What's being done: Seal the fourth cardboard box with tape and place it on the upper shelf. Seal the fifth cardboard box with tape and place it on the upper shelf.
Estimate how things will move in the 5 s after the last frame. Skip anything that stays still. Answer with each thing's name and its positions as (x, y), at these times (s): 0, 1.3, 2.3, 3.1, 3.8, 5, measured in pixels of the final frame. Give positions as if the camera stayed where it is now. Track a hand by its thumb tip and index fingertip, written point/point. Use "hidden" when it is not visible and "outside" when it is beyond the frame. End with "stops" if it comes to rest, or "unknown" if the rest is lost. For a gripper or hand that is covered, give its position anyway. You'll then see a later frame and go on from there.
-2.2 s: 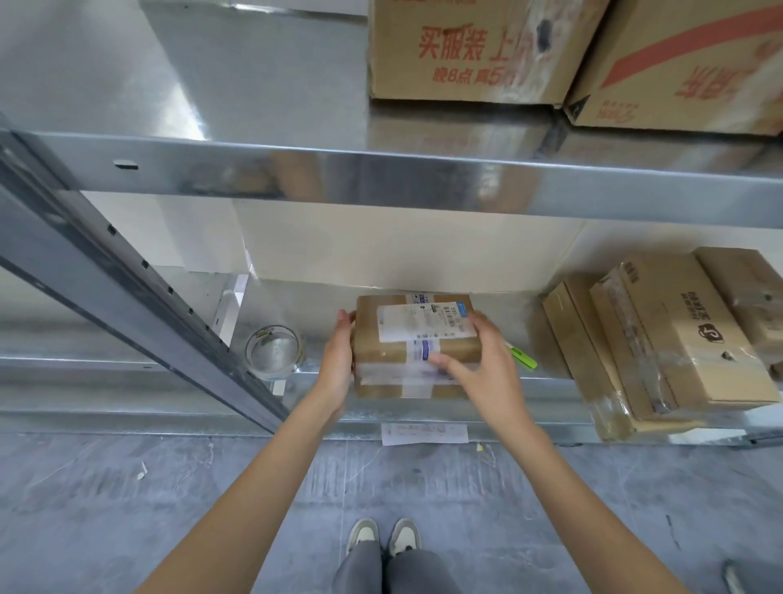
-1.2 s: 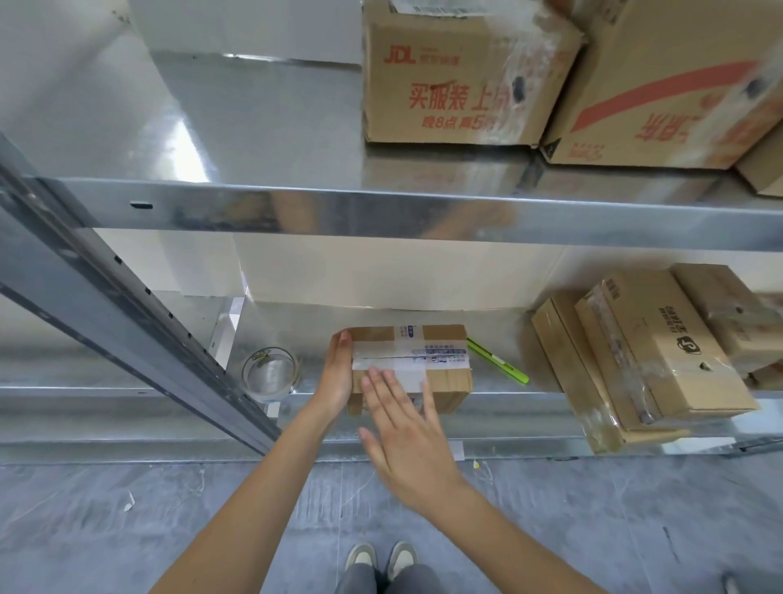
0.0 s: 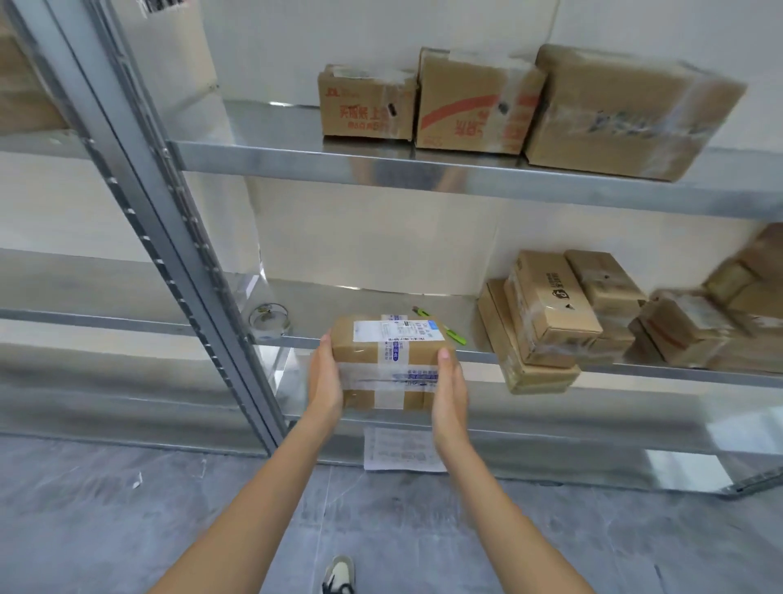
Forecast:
cardboard box with white and blue tape: (389, 363) (253, 116) (248, 94) (273, 91) (255, 89) (255, 89)
narrow cardboard box with black logo: (552, 306) (552, 306) (552, 306) (552, 306) (552, 306) (529, 292)
left hand: (325, 337)/(353, 336) (140, 52)/(162, 59) (115, 17)/(128, 21) (224, 89)/(183, 49) (444, 261)/(455, 241) (481, 255)/(477, 247)
right hand: (442, 349)/(430, 348) (294, 64)/(300, 70) (300, 55)/(286, 56) (316, 109)/(323, 114) (534, 275)/(543, 264) (551, 314)/(571, 323)

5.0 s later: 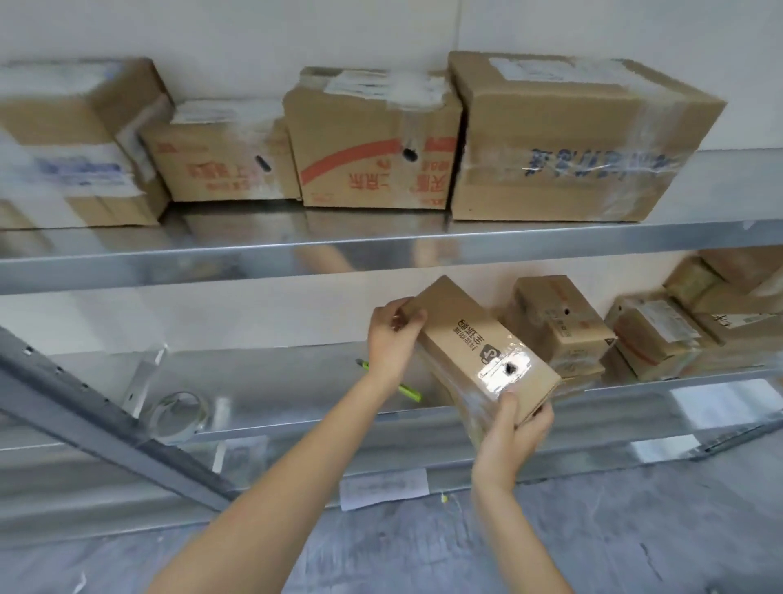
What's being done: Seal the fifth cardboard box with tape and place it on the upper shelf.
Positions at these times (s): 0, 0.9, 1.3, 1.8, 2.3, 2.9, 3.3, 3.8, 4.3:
narrow cardboard box with black logo: (482, 352) (287, 378) stops
roll of clear tape: (177, 416) (177, 416) (172, 416) (237, 422) (289, 424) (285, 425) (285, 420) (288, 418) (289, 413)
left hand: (419, 312)/(414, 300) (203, 409)/(205, 399) (171, 446)/(185, 430) (247, 429)/(248, 422) (296, 437)/(298, 425) (304, 435)/(306, 428) (300, 433)/(303, 425) (299, 433)/(308, 418) (300, 433)/(307, 414)
right hand: (510, 388)/(535, 385) (325, 364)/(334, 356) (324, 364)/(332, 356) (246, 413)/(258, 376) (300, 400)/(295, 393) (297, 399)/(304, 400) (322, 401)/(316, 402) (322, 404)/(320, 407) (313, 399)/(317, 399)

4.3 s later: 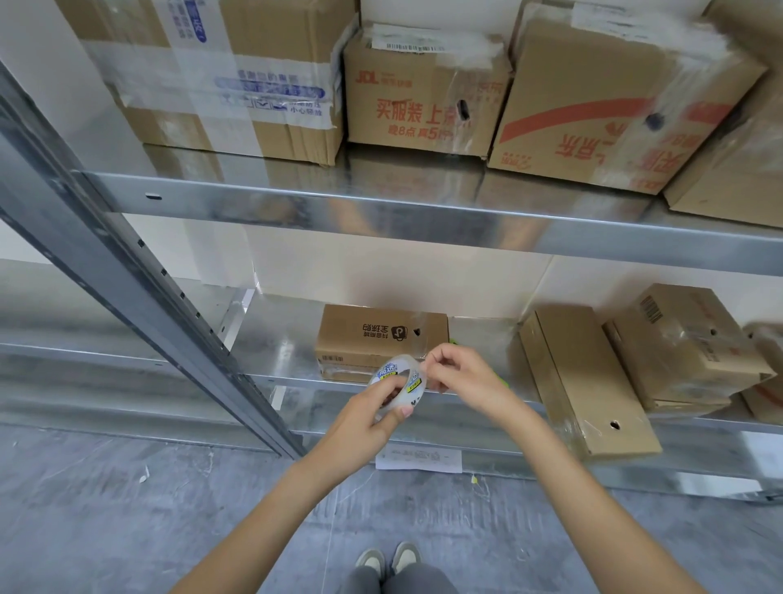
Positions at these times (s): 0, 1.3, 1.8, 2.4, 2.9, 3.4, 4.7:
roll of clear tape: (399, 382) (433, 397) (423, 397) (428, 402) (420, 388) (414, 384) (376, 379)
left hand: (411, 406)/(423, 389) (440, 412)/(441, 429) (429, 403)/(430, 426) (439, 399)/(446, 438) (424, 384)/(434, 416) (416, 379)/(428, 409) (380, 355)/(389, 332)
right hand: (420, 372)/(427, 374) (446, 342)/(454, 334) (443, 333)/(442, 327) (442, 292)/(443, 284) (423, 297)/(422, 292) (415, 303)/(417, 299) (430, 341)/(429, 339)

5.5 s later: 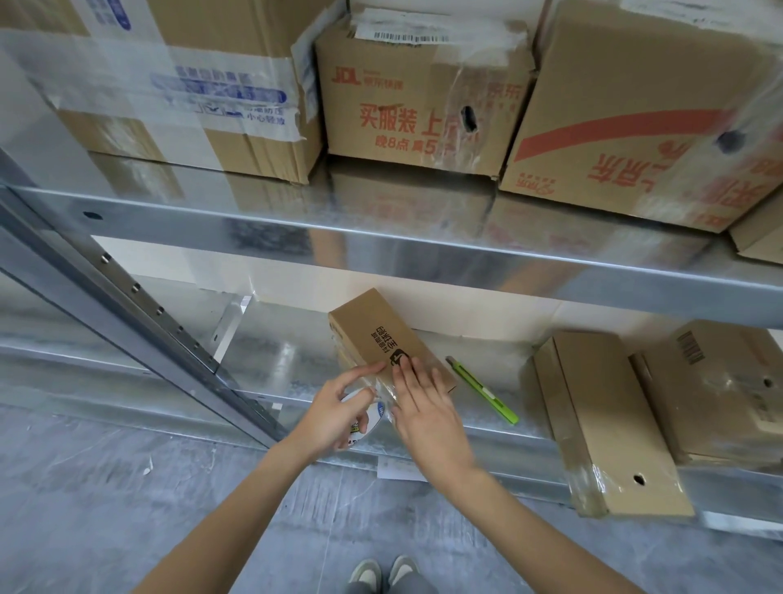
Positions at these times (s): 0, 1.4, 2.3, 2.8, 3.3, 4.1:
narrow cardboard box with black logo: (387, 350) (387, 367) (384, 377) (387, 379) (384, 370) (387, 368)
roll of clear tape: (361, 414) (412, 374) (335, 403) (334, 411) (331, 409) (325, 405)
left hand: (370, 385)/(385, 362) (402, 379)/(410, 367) (277, 431)/(328, 372) (287, 416)/(333, 369) (300, 409)/(335, 362) (308, 408)/(286, 361)
right hand: (394, 418)/(401, 373) (399, 405)/(415, 375) (396, 405)/(432, 366) (398, 404)/(433, 367) (345, 429)/(396, 371) (354, 432)/(425, 372)

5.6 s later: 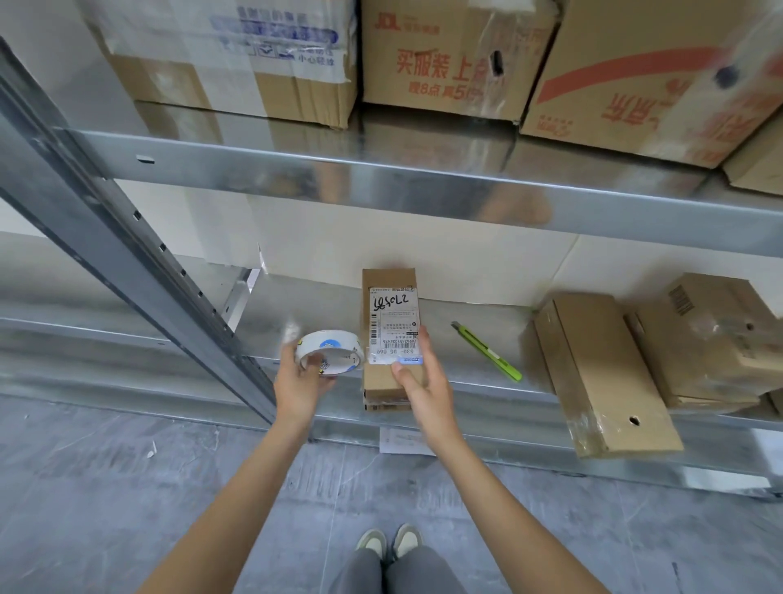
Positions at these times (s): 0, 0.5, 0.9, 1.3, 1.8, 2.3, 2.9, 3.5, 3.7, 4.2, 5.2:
roll of clear tape: (329, 352) (330, 350) (332, 352) (342, 339) (454, 351) (349, 339) (349, 338) (329, 345) (329, 355) (331, 354) (407, 337)
left hand: (315, 356)/(308, 341) (348, 356)/(359, 361) (350, 355)/(359, 357) (353, 349)/(370, 361) (422, 356)/(415, 350) (319, 341)/(332, 318) (340, 340)/(344, 339) (315, 350)/(319, 341) (329, 356)/(329, 357) (331, 357)/(331, 353) (382, 335)/(378, 328)
right hand: (393, 365)/(416, 326) (351, 369)/(398, 323) (362, 366)/(378, 324) (364, 362)/(388, 319) (425, 371)/(417, 371) (401, 360)/(436, 339) (401, 360)/(428, 330) (394, 362)/(430, 331) (393, 364)/(434, 332) (354, 368)/(387, 329) (409, 365)/(407, 354)

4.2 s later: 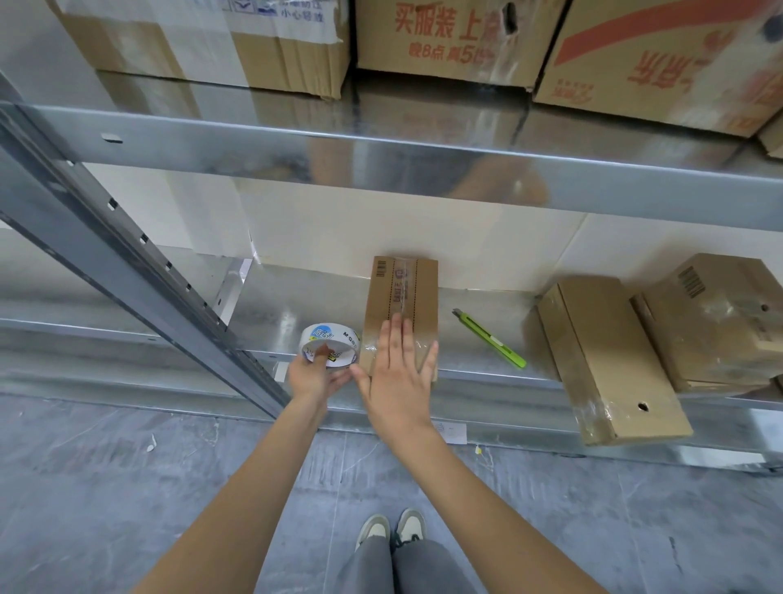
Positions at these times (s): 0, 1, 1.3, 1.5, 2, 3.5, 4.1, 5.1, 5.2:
roll of clear tape: (329, 345) (408, 326) (388, 326) (386, 327) hidden (351, 321) (367, 321) stops
green utility knife: (491, 338) (491, 338) (491, 338) (491, 338) (491, 338) (479, 328) (457, 360) (442, 364) (442, 364)
left hand: (329, 349)/(329, 345) (382, 325)/(377, 318) (360, 320)/(358, 316) (358, 329)/(359, 314) (445, 314)/(422, 311) (396, 327)/(385, 336) (406, 329)/(394, 337) stops
right hand: (353, 360)/(387, 319) (411, 356)/(409, 345) (412, 352)/(432, 316) (387, 376)/(430, 323) (383, 375)/(426, 324) (493, 342)/(500, 338) (457, 356)/(439, 335) (443, 361)/(424, 342) (443, 362)/(425, 342)

